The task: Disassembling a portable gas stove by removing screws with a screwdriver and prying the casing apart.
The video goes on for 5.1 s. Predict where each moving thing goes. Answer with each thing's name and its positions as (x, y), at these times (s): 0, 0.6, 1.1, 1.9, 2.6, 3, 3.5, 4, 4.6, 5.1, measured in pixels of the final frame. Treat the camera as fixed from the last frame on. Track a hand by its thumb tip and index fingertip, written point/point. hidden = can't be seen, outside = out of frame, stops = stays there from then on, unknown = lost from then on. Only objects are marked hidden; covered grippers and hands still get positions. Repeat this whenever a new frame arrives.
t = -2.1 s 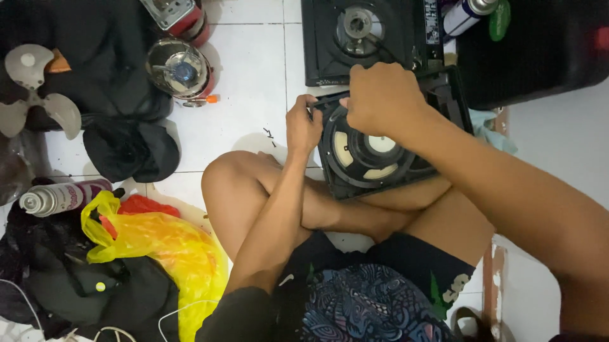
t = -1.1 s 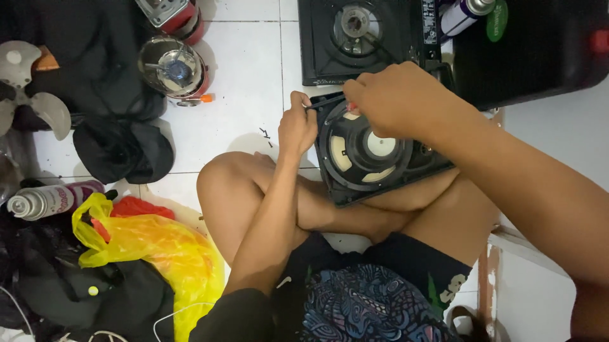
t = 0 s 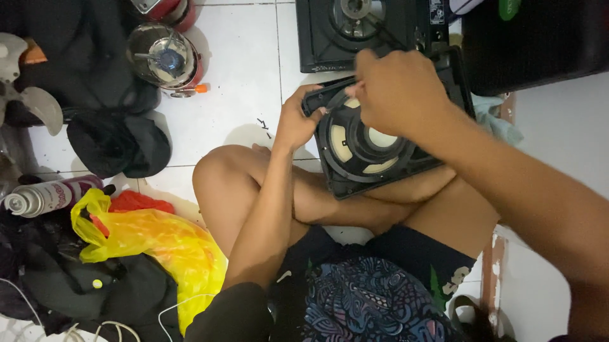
black speaker front panel with grille and driver: (383, 139) (383, 135) (386, 132) (383, 134) (382, 125) (381, 116) (386, 125) (486, 133) (422, 228) (400, 122)
red-handled screwdriver: (358, 92) (366, 86) (342, 94) (334, 99) (353, 78) (535, 123) (468, 121) (485, 173) (510, 213) (464, 134)
left hand: (319, 113)/(319, 88) (320, 116)/(319, 89) (320, 117)/(317, 88) (323, 112)/(318, 84) (322, 110)/(318, 82) (317, 106)/(304, 82) (313, 112)/(310, 99) (372, 131)/(386, 95) (386, 324)/(396, 319) (345, 184)/(354, 183)
right hand: (355, 88)/(370, 81) (360, 88)/(376, 80) (349, 87)/(363, 77) (331, 83)/(358, 67) (352, 55)/(377, 60) outside/(583, 112) (450, 114)/(453, 116) (511, 127)/(462, 147) (478, 170)/(465, 140) (479, 99)/(471, 97)

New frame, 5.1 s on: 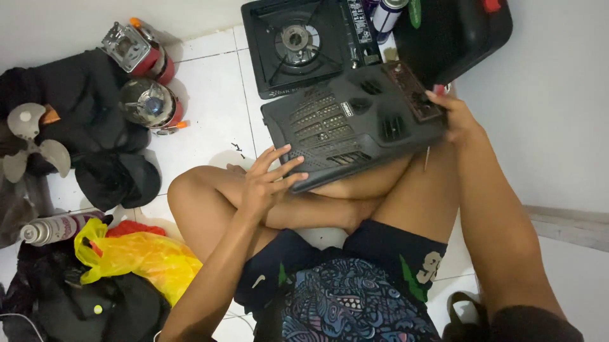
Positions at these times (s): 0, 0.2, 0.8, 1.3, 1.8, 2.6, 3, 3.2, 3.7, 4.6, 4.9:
black speaker front panel with grille and driver: (354, 125) (349, 126) (349, 115) (346, 121) (342, 119) (343, 120) (341, 122) (341, 123) (338, 114) (337, 114) (335, 119)
black ribbed speaker rear casing: (357, 173) (357, 173) (357, 173) hidden hidden hidden hidden hidden (340, 161) (338, 157) (338, 166)
red-handled screwdriver: (432, 131) (427, 132) (434, 122) (433, 121) (413, 88) (416, 88) (413, 92) (412, 94) (411, 82) (410, 81) (406, 90)
left hand: (296, 180)/(306, 179) (290, 177)/(304, 177) (285, 177)/(304, 161) (281, 186)/(284, 143) (290, 133)/(266, 127) (286, 133)/(263, 125) (286, 131)/(263, 124) (286, 127)/(265, 123) (273, 106)/(265, 114) (267, 96)/(266, 118) (263, 105)/(271, 121)
right hand: (435, 96)/(429, 96) (425, 94)/(421, 98) (426, 96)/(418, 94) (419, 95)/(420, 101) (387, 91)/(400, 88) (396, 94)/(411, 106) (392, 95)/(404, 108) (394, 94)/(408, 108) (387, 81)/(403, 85) (392, 81)/(400, 93) (388, 84)/(389, 99)

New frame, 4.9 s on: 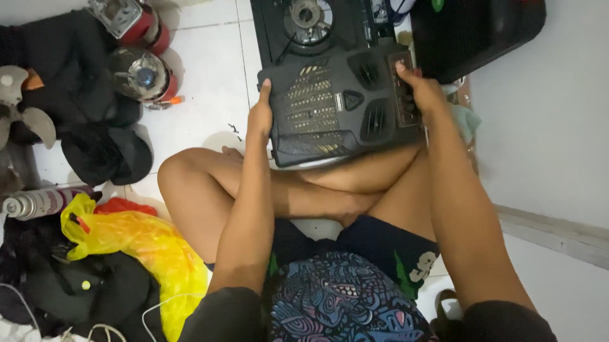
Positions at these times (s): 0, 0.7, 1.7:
black speaker front panel with grille and driver: (341, 103) (361, 176) (377, 189)
black ribbed speaker rear casing: (344, 155) (355, 114) (366, 132)
red-handled screwdriver: (419, 76) (472, 171) (483, 186)
left hand: (265, 83)/(271, 100) (278, 195)/(259, 147) (305, 215)/(265, 155)
right hand: (401, 69)/(399, 85) (449, 190)/(447, 158) (460, 184)/(475, 149)

